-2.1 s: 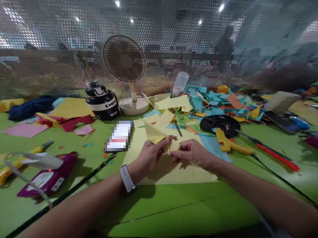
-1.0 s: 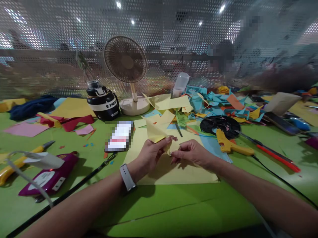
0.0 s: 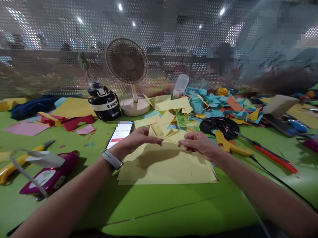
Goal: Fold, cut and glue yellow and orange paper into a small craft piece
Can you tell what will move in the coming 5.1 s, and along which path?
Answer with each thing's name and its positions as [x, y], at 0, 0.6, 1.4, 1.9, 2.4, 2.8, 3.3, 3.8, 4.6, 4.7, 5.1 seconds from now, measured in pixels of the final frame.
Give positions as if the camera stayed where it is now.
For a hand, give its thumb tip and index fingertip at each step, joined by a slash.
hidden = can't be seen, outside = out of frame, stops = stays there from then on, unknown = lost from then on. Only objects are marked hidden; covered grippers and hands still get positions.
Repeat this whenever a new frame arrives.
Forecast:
left hand: [162, 142]/[162, 142] [166, 133]/[163, 136] [173, 142]/[171, 147] [173, 141]/[171, 143] [171, 140]/[172, 143] [172, 141]/[172, 143] [175, 144]/[176, 144] [175, 143]/[175, 145] [174, 143]/[174, 146] [174, 142]/[173, 145] [172, 138]/[173, 140]
right hand: [178, 143]/[184, 147] [174, 150]/[175, 148] [178, 155]/[171, 153] [175, 145]/[177, 149] [175, 144]/[180, 147] [176, 145]/[181, 148] [176, 146]/[181, 149] [175, 146]/[181, 149] [175, 147]/[180, 150] [174, 147]/[178, 150] [178, 142]/[184, 142]

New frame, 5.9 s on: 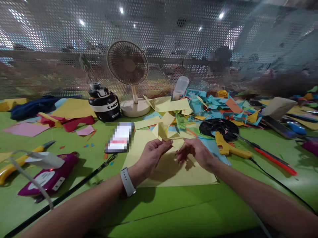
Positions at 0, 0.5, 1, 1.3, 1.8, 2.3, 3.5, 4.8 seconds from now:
folded yellow paper piece: [166, 134] [173, 139] [176, 144] [175, 143] [180, 154] [179, 142] [173, 138] [173, 132]
left hand: [174, 143]/[174, 145] [176, 146]/[174, 149] [175, 150]/[170, 153] [176, 144]/[170, 152] [178, 160]/[169, 166] [171, 141]/[170, 147] unknown
right hand: [183, 138]/[176, 155] [183, 136]/[187, 152] [177, 144]/[185, 153] [176, 144]/[181, 152] [177, 143]/[185, 151] [186, 130]/[190, 138] [185, 131]/[184, 137] [187, 140]/[186, 121]

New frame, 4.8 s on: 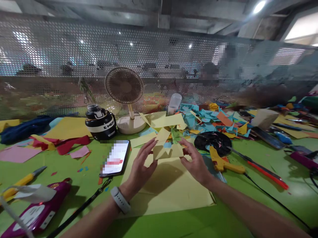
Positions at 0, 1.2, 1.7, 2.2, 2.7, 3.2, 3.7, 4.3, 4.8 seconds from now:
folded yellow paper piece: [168, 151] [165, 150] [164, 157] [163, 170] [172, 154] [178, 162] [166, 161] [166, 164] [164, 160]
yellow hot glue gun: [222, 163] [222, 163] [222, 163] [222, 163] [222, 163] [222, 163] [222, 163] [219, 160] [229, 146]
left hand: [155, 159]/[157, 142] [153, 151]/[152, 135] [148, 161]/[154, 143] [162, 164]/[161, 138] [167, 162]/[165, 158] [169, 162]/[161, 169] [155, 173]/[159, 168] [152, 171]/[157, 174] [153, 161]/[152, 165]
right hand: [182, 158]/[180, 139] [177, 158]/[174, 146] [182, 168]/[171, 152] [163, 177]/[161, 177] [176, 156]/[175, 157] [195, 164]/[191, 163] [234, 171]/[222, 156] [229, 167]/[221, 157] [225, 152]/[223, 156]

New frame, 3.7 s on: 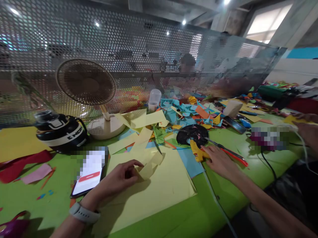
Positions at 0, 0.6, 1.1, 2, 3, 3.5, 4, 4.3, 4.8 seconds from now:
folded yellow paper piece: [150, 163] [150, 166] [147, 163] [142, 163] [142, 169] [140, 171] stops
yellow hot glue gun: [199, 153] [198, 152] [205, 139] [158, 155] [159, 166] [163, 175] [165, 176] [164, 177] [158, 180]
left hand: [139, 178]/[143, 171] [136, 177]/[141, 178] [135, 167]/[135, 171] [134, 169]/[134, 167] stops
right hand: [211, 159]/[201, 147] [207, 156]/[200, 148] [203, 145]/[202, 148] [160, 161]/[161, 170] [159, 176]/[159, 174] [161, 183]/[158, 174] [165, 180]/[159, 172] [165, 179]/[159, 173] [164, 178]/[157, 172]

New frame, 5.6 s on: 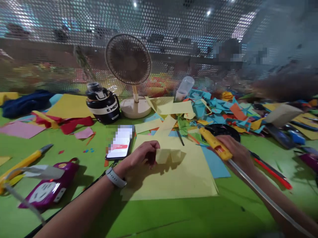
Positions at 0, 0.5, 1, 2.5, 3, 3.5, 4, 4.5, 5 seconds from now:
folded yellow paper piece: [168, 156] [167, 156] [166, 158] [173, 164] [174, 164] [169, 167] [170, 164] stops
yellow hot glue gun: [215, 144] [226, 144] stops
metal tweezers: [180, 138] [180, 138] [180, 138] [180, 138] [182, 139] [176, 136] [152, 133] hidden hidden
left hand: [156, 152]/[158, 152] [156, 151]/[156, 153] [155, 151]/[155, 154] [161, 158]/[161, 161] [160, 160]/[163, 164] [158, 161]/[159, 169] [157, 161]/[160, 168] [157, 161]/[160, 168] [160, 157]/[159, 165]
right hand: [216, 148]/[213, 140] [223, 150]/[222, 137] [232, 149]/[226, 138] [184, 142]/[185, 143] [183, 147]/[178, 138] [176, 136]/[177, 133] [154, 126]/[157, 130] [144, 133]/[146, 135] [193, 136]/[191, 133]

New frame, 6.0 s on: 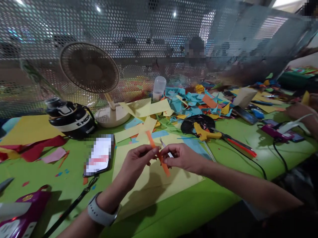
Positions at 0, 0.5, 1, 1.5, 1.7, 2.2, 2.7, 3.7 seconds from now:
metal tweezers: [164, 146] [174, 136] [167, 143] [161, 143] [161, 144] [164, 151] [164, 151] hidden
orange paper strip: [158, 153] [152, 153] [163, 177] [166, 190] [166, 193] [166, 193] [166, 189] [166, 168]
left hand: [159, 148]/[159, 150] [153, 148]/[153, 152] [166, 169]/[163, 177] [170, 180]/[165, 189] [171, 183]/[167, 192] [173, 185]/[165, 194] [173, 183]/[165, 192] [166, 161]/[166, 166]
right hand: [162, 163]/[159, 157] [175, 143]/[169, 141] [176, 147]/[171, 149] [168, 148]/[163, 145] [167, 149]/[163, 147] [172, 147]/[169, 145] [174, 119]/[174, 115] [172, 123]/[169, 124]

